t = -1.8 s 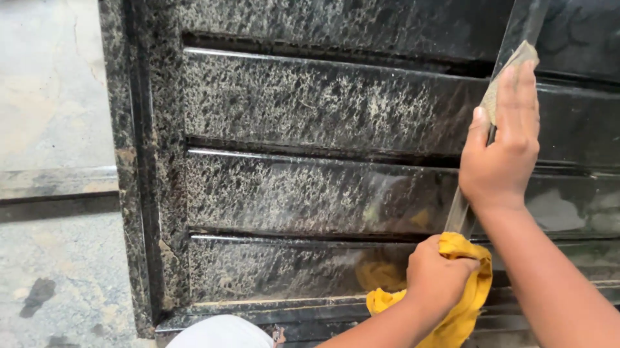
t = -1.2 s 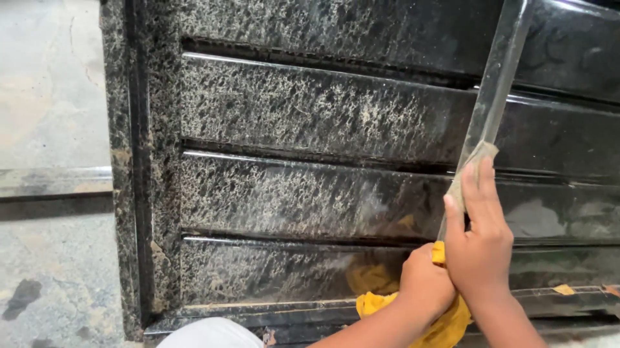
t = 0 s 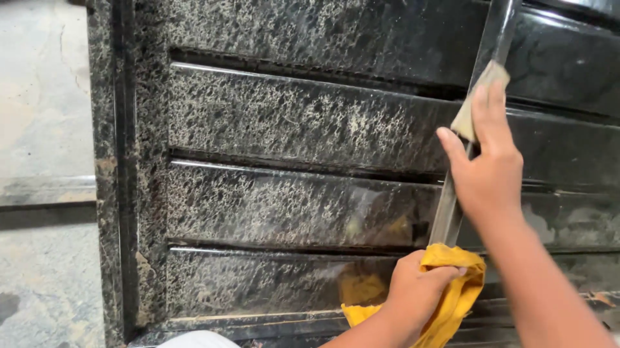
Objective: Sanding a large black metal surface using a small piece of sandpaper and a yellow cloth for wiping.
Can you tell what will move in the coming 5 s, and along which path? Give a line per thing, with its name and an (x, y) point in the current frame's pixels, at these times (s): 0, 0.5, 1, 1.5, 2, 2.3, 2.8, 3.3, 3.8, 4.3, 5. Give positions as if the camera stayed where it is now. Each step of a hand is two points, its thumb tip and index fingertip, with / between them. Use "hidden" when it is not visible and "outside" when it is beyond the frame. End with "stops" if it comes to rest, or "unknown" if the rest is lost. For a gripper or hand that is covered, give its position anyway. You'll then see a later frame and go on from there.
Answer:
small piece of sandpaper: (480, 100) (486, 72) (466, 138) (472, 154) (485, 85) (463, 162) (474, 104) (470, 126) (463, 156) (462, 176) (465, 174)
yellow cloth: (449, 298) (451, 293) (444, 299) (440, 312) (451, 297) (440, 304) (448, 295) (449, 293) (441, 300) (437, 306) (429, 312)
long square metal tube: (473, 126) (470, 126) (470, 125) (478, 125) (470, 127) (475, 119) (476, 117) (477, 110) (479, 104) (482, 108) (483, 114)
left hand: (462, 268)/(465, 262) (464, 265)/(467, 258) (462, 262)/(465, 258) (462, 258)/(468, 256) (468, 266)/(471, 260) (460, 263)/(460, 256) (471, 268)/(455, 248) (471, 269)/(472, 262) stops
right hand: (450, 134)/(481, 90) (464, 101)/(484, 70) (445, 161)/(460, 136) (450, 178)/(464, 149) (462, 122)/(477, 87) (446, 191)/(459, 161) (461, 127)/(485, 90) (459, 145)/(482, 112) (449, 174)/(469, 147) (451, 190)/(473, 161) (450, 192)/(467, 162)

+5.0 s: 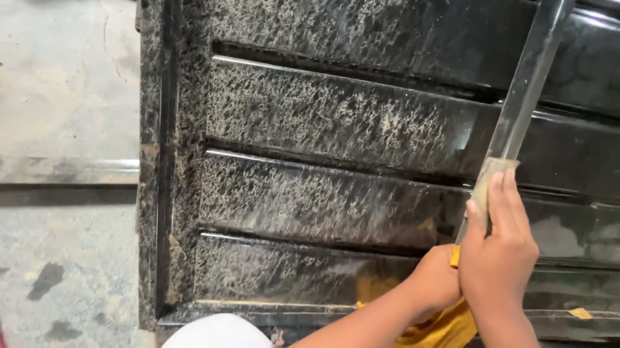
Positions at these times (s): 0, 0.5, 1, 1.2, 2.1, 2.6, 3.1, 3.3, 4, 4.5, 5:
small piece of sandpaper: (492, 186) (505, 124) (533, 39) (506, 120) (505, 136) (492, 164) (524, 55) (489, 165) (493, 146) (528, 59) (538, 79)
yellow cloth: (446, 324) (464, 313) (466, 313) (464, 312) (451, 315) (451, 315) (463, 304) (457, 316) (465, 307) (466, 302) (464, 315)
long square metal tube: (513, 124) (498, 135) (505, 141) (499, 138) (502, 133) (503, 133) (502, 134) (503, 134) (500, 138) (501, 138) (508, 146)
left hand: (487, 276)/(493, 272) (489, 283)/(493, 278) (494, 285)/(498, 278) (492, 282)/(495, 278) (488, 281)/(492, 274) (487, 273)/(492, 273) (491, 280)/(495, 273) (489, 273)/(495, 272) (488, 276)/(489, 277) (496, 277)/(500, 271) (500, 281)/(505, 275)
right hand: (475, 202)/(496, 174) (487, 150)/(512, 120) (517, 55)/(535, 26) (491, 142)/(517, 109) (478, 165)/(508, 125) (476, 185)/(504, 146) (501, 97)/(530, 52) (472, 184)/(498, 143) (477, 177)/(501, 138) (505, 101)/(534, 58) (510, 115)/(551, 67)

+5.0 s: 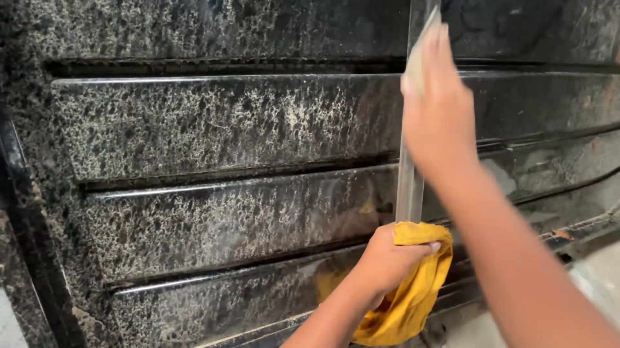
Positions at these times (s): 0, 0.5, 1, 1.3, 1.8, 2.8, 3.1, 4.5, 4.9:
small piece of sandpaper: (421, 48) (417, 131) (410, 137) (406, 140) outside outside (418, 83) outside (401, 157)
yellow cloth: (412, 288) (411, 301) (419, 274) (403, 293) (416, 279) (422, 265) (429, 274) (415, 278) (400, 307)
long square metal tube: (417, 116) (423, 103) (419, 97) (416, 97) (414, 100) (426, 91) (425, 95) (420, 95) (414, 98)
left hand: (436, 246)/(440, 239) (435, 243)/(441, 238) (438, 247)/(441, 240) (430, 246)/(437, 241) (435, 247)/(430, 234) (438, 241)/(407, 213) (436, 244)/(409, 212) (432, 242)/(403, 209) (425, 238)/(398, 210)
right hand: (406, 88)/(429, 35) (404, 163)/(413, 117) unknown

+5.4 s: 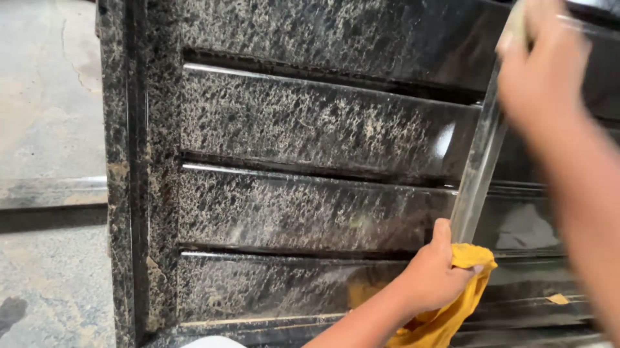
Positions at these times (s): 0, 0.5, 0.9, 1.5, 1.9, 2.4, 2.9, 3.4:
small piece of sandpaper: (515, 24) (498, 107) (475, 164) (498, 103) (501, 85) (483, 148) (490, 102) (505, 65)
yellow cloth: (453, 304) (450, 303) (444, 309) (447, 300) (447, 300) (440, 305) (446, 299) (451, 301)
left hand: (480, 267)/(451, 238) (474, 261)/(447, 234) (474, 263)/(447, 231) (477, 263)/(448, 232) (478, 260)/(449, 233) (470, 259)/(448, 223) (476, 259)/(451, 227) (479, 259)/(450, 225)
right hand: (510, 46)/(525, 27) (481, 115)/(510, 84) (453, 174)/(497, 129) (496, 137)/(504, 84) (493, 123)/(501, 71) (483, 171)/(490, 124) (479, 130)/(505, 78) (495, 103)/(505, 50)

